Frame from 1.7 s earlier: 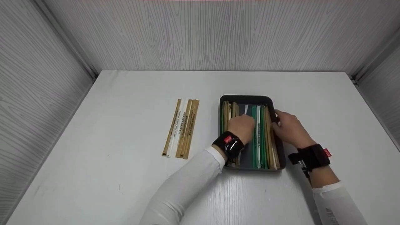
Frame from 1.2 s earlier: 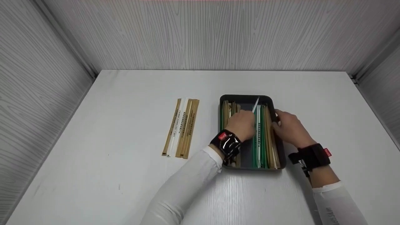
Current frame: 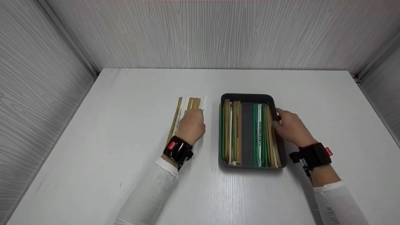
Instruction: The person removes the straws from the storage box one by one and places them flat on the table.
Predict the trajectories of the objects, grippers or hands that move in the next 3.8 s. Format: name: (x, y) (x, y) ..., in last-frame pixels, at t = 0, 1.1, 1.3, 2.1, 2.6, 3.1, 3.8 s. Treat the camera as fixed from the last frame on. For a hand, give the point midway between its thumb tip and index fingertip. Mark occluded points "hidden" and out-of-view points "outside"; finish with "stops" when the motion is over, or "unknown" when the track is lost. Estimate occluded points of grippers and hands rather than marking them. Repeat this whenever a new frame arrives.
brown paper-wrapped straw: (239, 133) (239, 133) (239, 133) (239, 133) (239, 133) (239, 132) (242, 113)
left hand: (198, 120) (195, 122) (194, 122) (221, 114) (236, 128) (235, 129) (236, 113)

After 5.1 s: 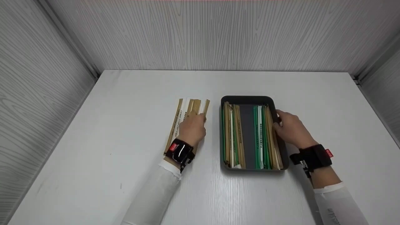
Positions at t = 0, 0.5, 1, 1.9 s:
left hand: (200, 122) (198, 125) (209, 116) (254, 126)

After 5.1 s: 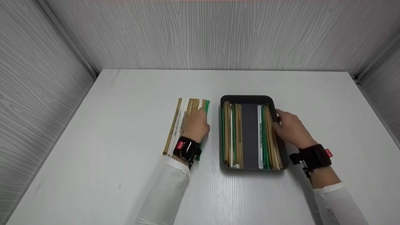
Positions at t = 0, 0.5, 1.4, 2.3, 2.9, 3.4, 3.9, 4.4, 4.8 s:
brown paper-wrapped straw: (240, 136) (240, 136) (240, 136) (243, 136) (249, 121) (226, 105) (205, 124) (204, 130) (205, 133)
left hand: (201, 117) (205, 115) (241, 131) (242, 128) (246, 109) (228, 93) (205, 108) (204, 118) (202, 121)

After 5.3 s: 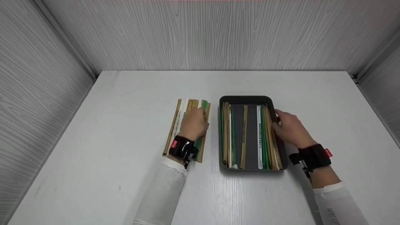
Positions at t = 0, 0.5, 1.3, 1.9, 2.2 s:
brown paper-wrapped straw: (244, 137) (244, 137) (243, 136) (242, 131) (246, 119)
left hand: (203, 118) (234, 113) (243, 123) (245, 122) (247, 108)

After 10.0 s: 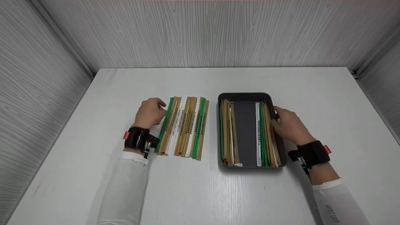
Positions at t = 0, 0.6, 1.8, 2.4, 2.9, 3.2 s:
brown paper-wrapped straw: (229, 132) (229, 132) (228, 132) (232, 121) (228, 108) (205, 101)
left hand: (163, 105) (213, 102) (229, 122) (228, 112) (228, 95) (205, 87)

